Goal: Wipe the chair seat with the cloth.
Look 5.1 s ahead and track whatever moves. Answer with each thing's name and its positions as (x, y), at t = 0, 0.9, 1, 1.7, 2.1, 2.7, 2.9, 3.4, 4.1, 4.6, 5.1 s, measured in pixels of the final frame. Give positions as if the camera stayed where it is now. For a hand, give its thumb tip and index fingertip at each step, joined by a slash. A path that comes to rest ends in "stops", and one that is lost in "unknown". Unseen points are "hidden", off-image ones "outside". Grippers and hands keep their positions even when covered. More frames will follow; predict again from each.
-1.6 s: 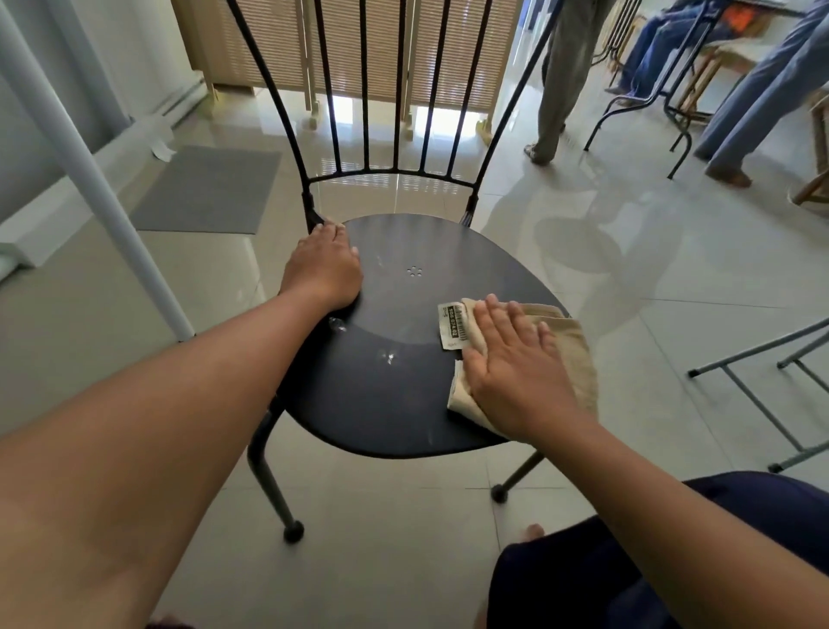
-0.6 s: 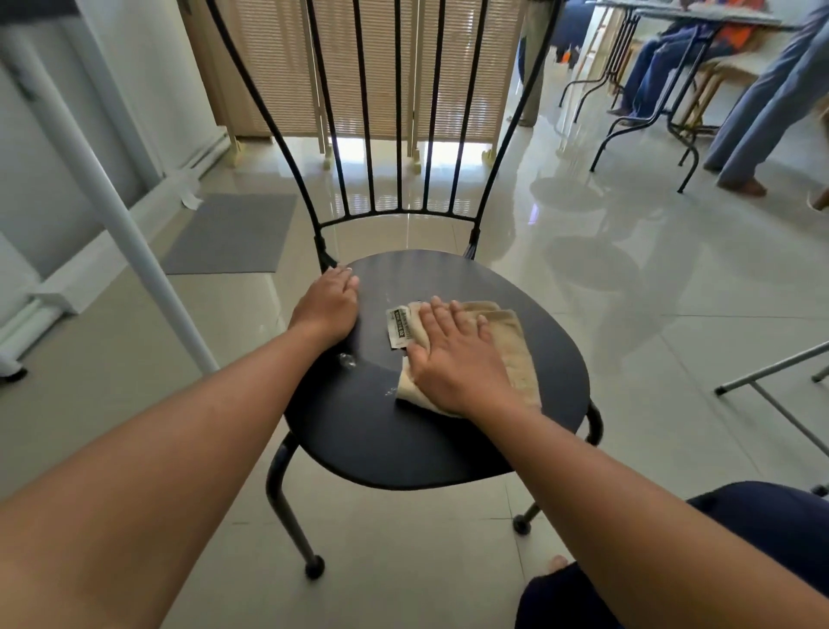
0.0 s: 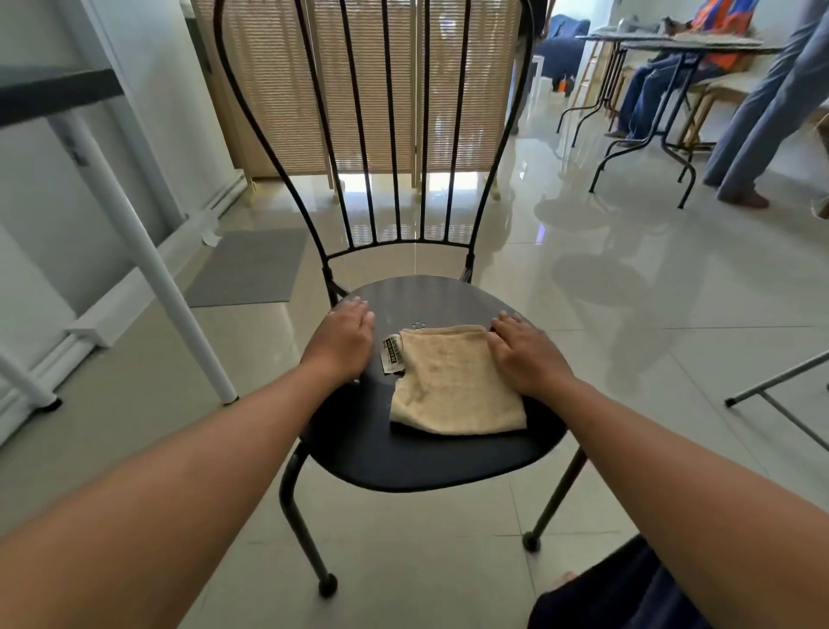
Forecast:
beige cloth: (456, 379) (359, 376) (380, 387) (387, 326) (333, 333) (360, 321) (400, 303) (363, 310) (354, 350) (368, 376) (367, 371)
left hand: (368, 314)/(365, 302) (352, 351)/(325, 326) (403, 368)/(357, 333) (403, 310)/(385, 285) (333, 313)/(309, 301) (371, 303)/(346, 285) (418, 286)/(398, 267) (369, 290)/(346, 277) (358, 329)/(337, 305) (386, 348)/(372, 318) (385, 345)/(369, 315)
right hand: (489, 333)/(494, 318) (462, 341)/(483, 311) (464, 340)/(484, 309) (465, 340)/(483, 309) (471, 339)/(482, 309) (471, 339)/(483, 309) (476, 337)/(483, 308) stops

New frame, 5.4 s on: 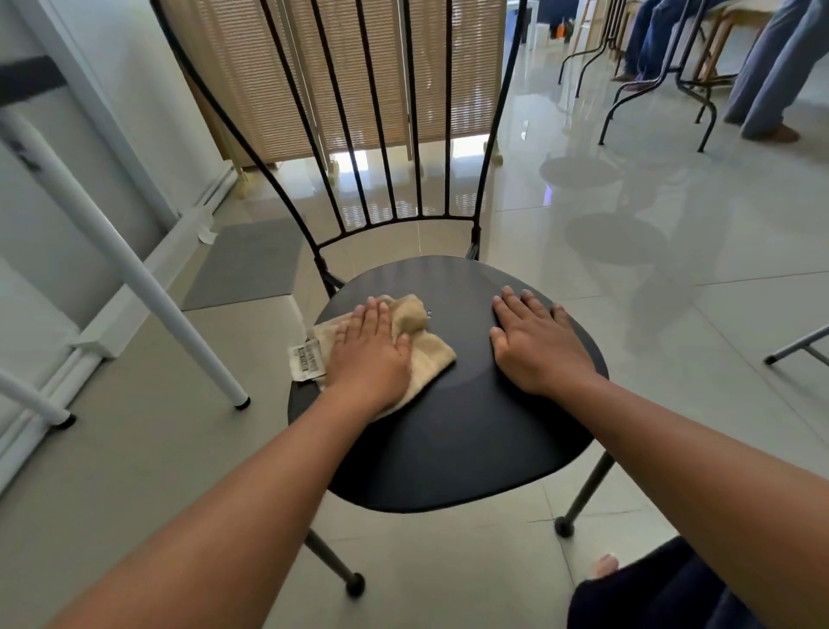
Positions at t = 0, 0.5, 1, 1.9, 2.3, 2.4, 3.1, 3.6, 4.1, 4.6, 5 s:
beige cloth: (382, 353) (404, 365) (493, 341) (431, 382) (451, 340) (444, 345) (534, 353) (462, 293) (454, 264) (462, 262) (400, 294)
left hand: (403, 331)/(381, 301) (359, 326)/(353, 306) (385, 324)/(368, 298) (352, 314)/(360, 290) (340, 318)/(347, 293) (339, 317)/(346, 292) (347, 319)/(347, 292) (365, 303)/(358, 277) (366, 301)/(359, 275) (366, 299)/(358, 274) (335, 313)/(318, 294)
right hand: (495, 324)/(497, 291) (418, 358)/(420, 307) (506, 339)/(510, 302) (391, 398)/(418, 334) (415, 344)/(444, 306) (407, 351)/(444, 309) (515, 355)/(544, 313) (449, 285)/(464, 260) (458, 257)/(469, 257) (468, 253)/(470, 256) (394, 289)/(383, 268)

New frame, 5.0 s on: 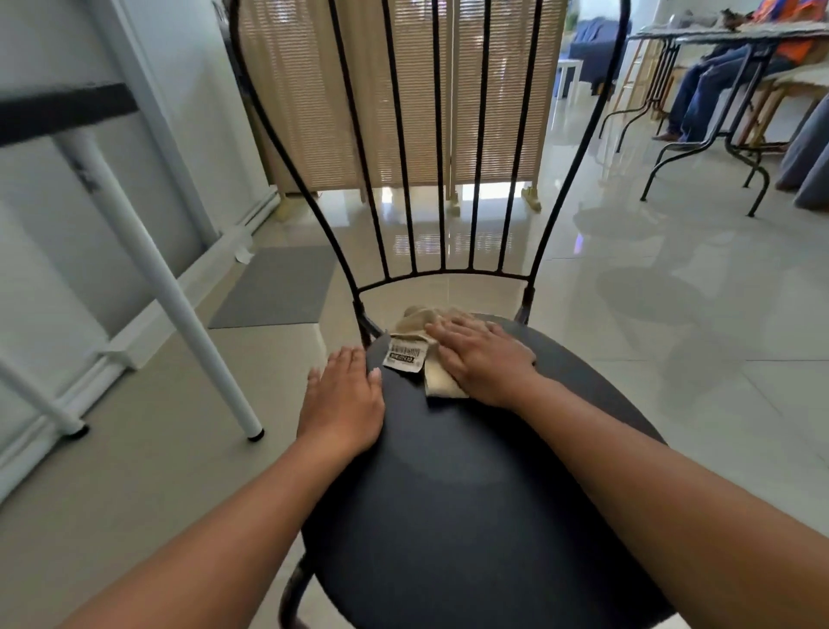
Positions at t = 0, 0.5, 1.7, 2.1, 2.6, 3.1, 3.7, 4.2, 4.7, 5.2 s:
beige cloth: (443, 350) (387, 337) (421, 356) (435, 363) (438, 349) (392, 328) (391, 332) (407, 327) (407, 328) (433, 322)
left hand: (372, 366)/(355, 340) (364, 368)/(343, 343) (361, 371)/(345, 348) (360, 369)/(344, 346) (350, 363)/(334, 356) (345, 350)/(330, 351) (354, 349)/(333, 341) (387, 357)/(369, 324) (392, 360)/(371, 325) (392, 359)/(378, 323)
right hand: (438, 345)/(427, 320) (360, 333)/(354, 316) (412, 353)/(397, 327) (413, 335)/(407, 332) (448, 307)/(461, 309) (385, 285)/(384, 281) (372, 300)/(362, 272) (402, 284)/(390, 266) (394, 286)/(393, 265) (441, 279)/(428, 278)

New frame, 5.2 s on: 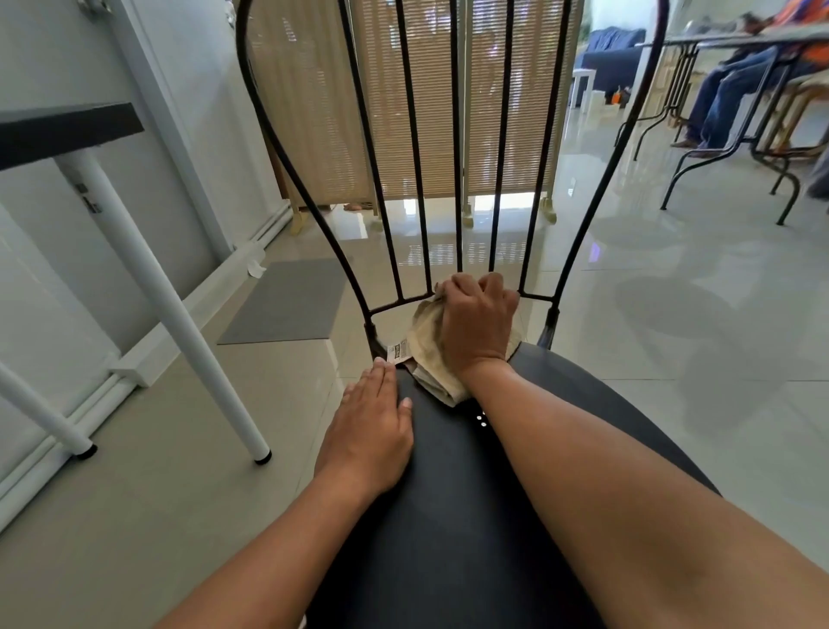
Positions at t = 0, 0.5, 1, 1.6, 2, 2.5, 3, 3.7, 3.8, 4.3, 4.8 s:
beige cloth: (448, 348) (452, 345) (471, 342) (490, 337) (493, 337) (502, 361) (611, 462) (527, 402) (514, 390) (536, 407) (576, 436)
black metal chair: (492, 462) (492, 462) (492, 462) (492, 462) (492, 462) (492, 462) (492, 462) (436, 409) (425, 399) (414, 385) (414, 385)
left hand: (404, 391)/(389, 350) (406, 385)/(392, 347) (419, 377)/(409, 341) (418, 374)/(408, 340) (417, 375)/(408, 340) (417, 375)/(408, 346) (472, 429)/(449, 382) (434, 389)/(415, 349) (424, 378)/(407, 342) (470, 375)/(452, 345) (525, 406)/(508, 366)
right hand: (456, 302)/(442, 300) (448, 306)/(438, 290) (477, 302)/(467, 287) (514, 299)/(507, 286) (509, 307)/(496, 290) (526, 348)/(519, 335) (643, 428)/(663, 409) (574, 374)/(586, 395) (559, 363)/(564, 381) (542, 383)/(539, 334) (606, 461)/(588, 445)

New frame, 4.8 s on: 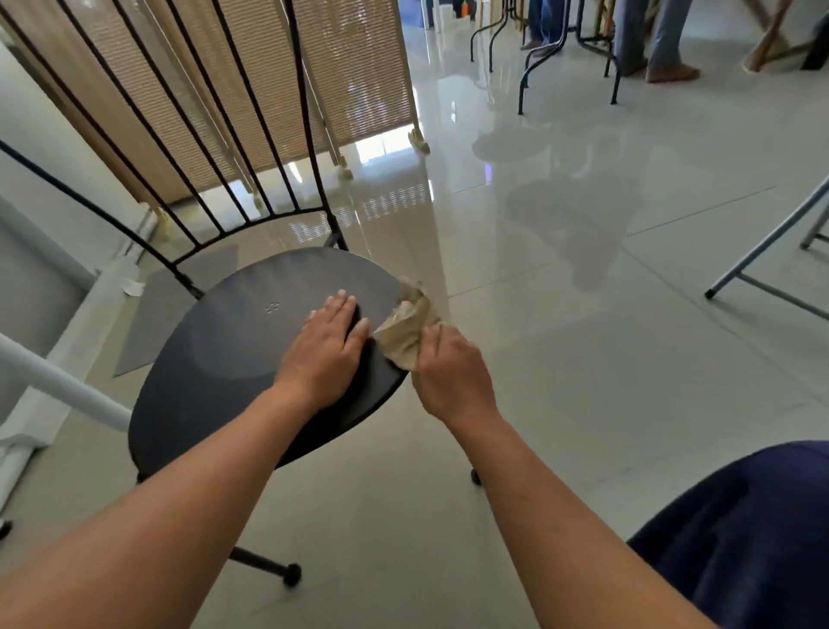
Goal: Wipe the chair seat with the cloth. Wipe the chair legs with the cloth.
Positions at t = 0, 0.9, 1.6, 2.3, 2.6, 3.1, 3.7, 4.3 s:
beige cloth: (412, 331) (442, 377) (471, 455) (471, 477) (484, 482) (469, 454) (454, 358) (248, 364)
left hand: (364, 321)/(350, 293) (380, 324)/(366, 292) (396, 323)/(376, 289) (397, 322)/(378, 287) (400, 322)/(380, 286) (399, 321)/(378, 286) (341, 336)/(336, 312) (161, 418)/(171, 427)
right hand: (434, 341)/(427, 335) (456, 342)/(433, 359) (469, 427)/(462, 446) (475, 443)/(461, 460) (487, 457)/(484, 456) (473, 441)/(463, 433) (478, 332)/(461, 315) (225, 332)/(239, 363)

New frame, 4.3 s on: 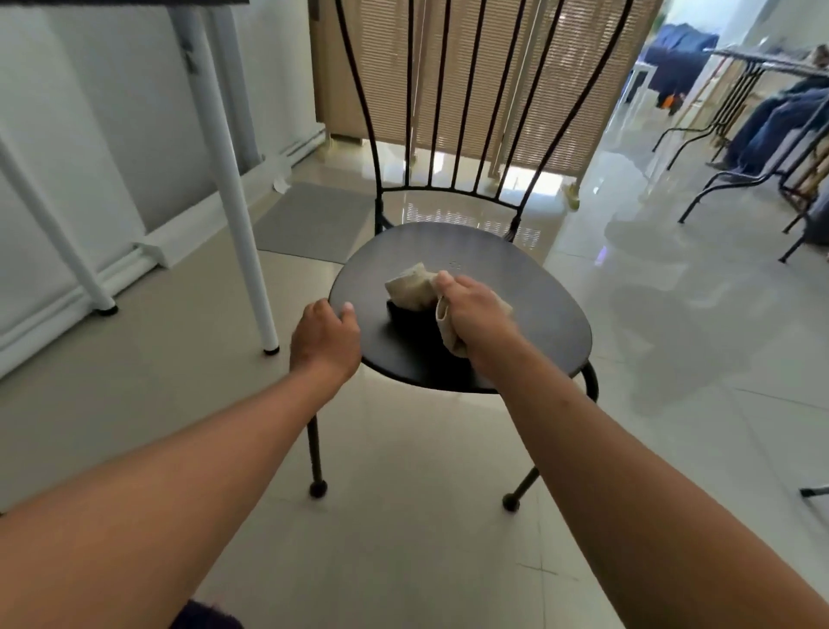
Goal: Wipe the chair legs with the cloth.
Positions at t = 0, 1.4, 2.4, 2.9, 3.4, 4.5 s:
beige cloth: (438, 302) (409, 362) (352, 422) (354, 405) (361, 412) (378, 482)
left hand: (342, 302)/(332, 313) (420, 312)/(384, 289) (366, 341)/(374, 331) (376, 344)/(375, 331) (365, 363)/(370, 347) (350, 476)/(351, 471)
right hand: (440, 268)/(430, 297) (460, 308)/(466, 288) (429, 313)/(432, 285) (429, 313)/(431, 284) (413, 319)/(406, 289) (412, 316)/(404, 287)

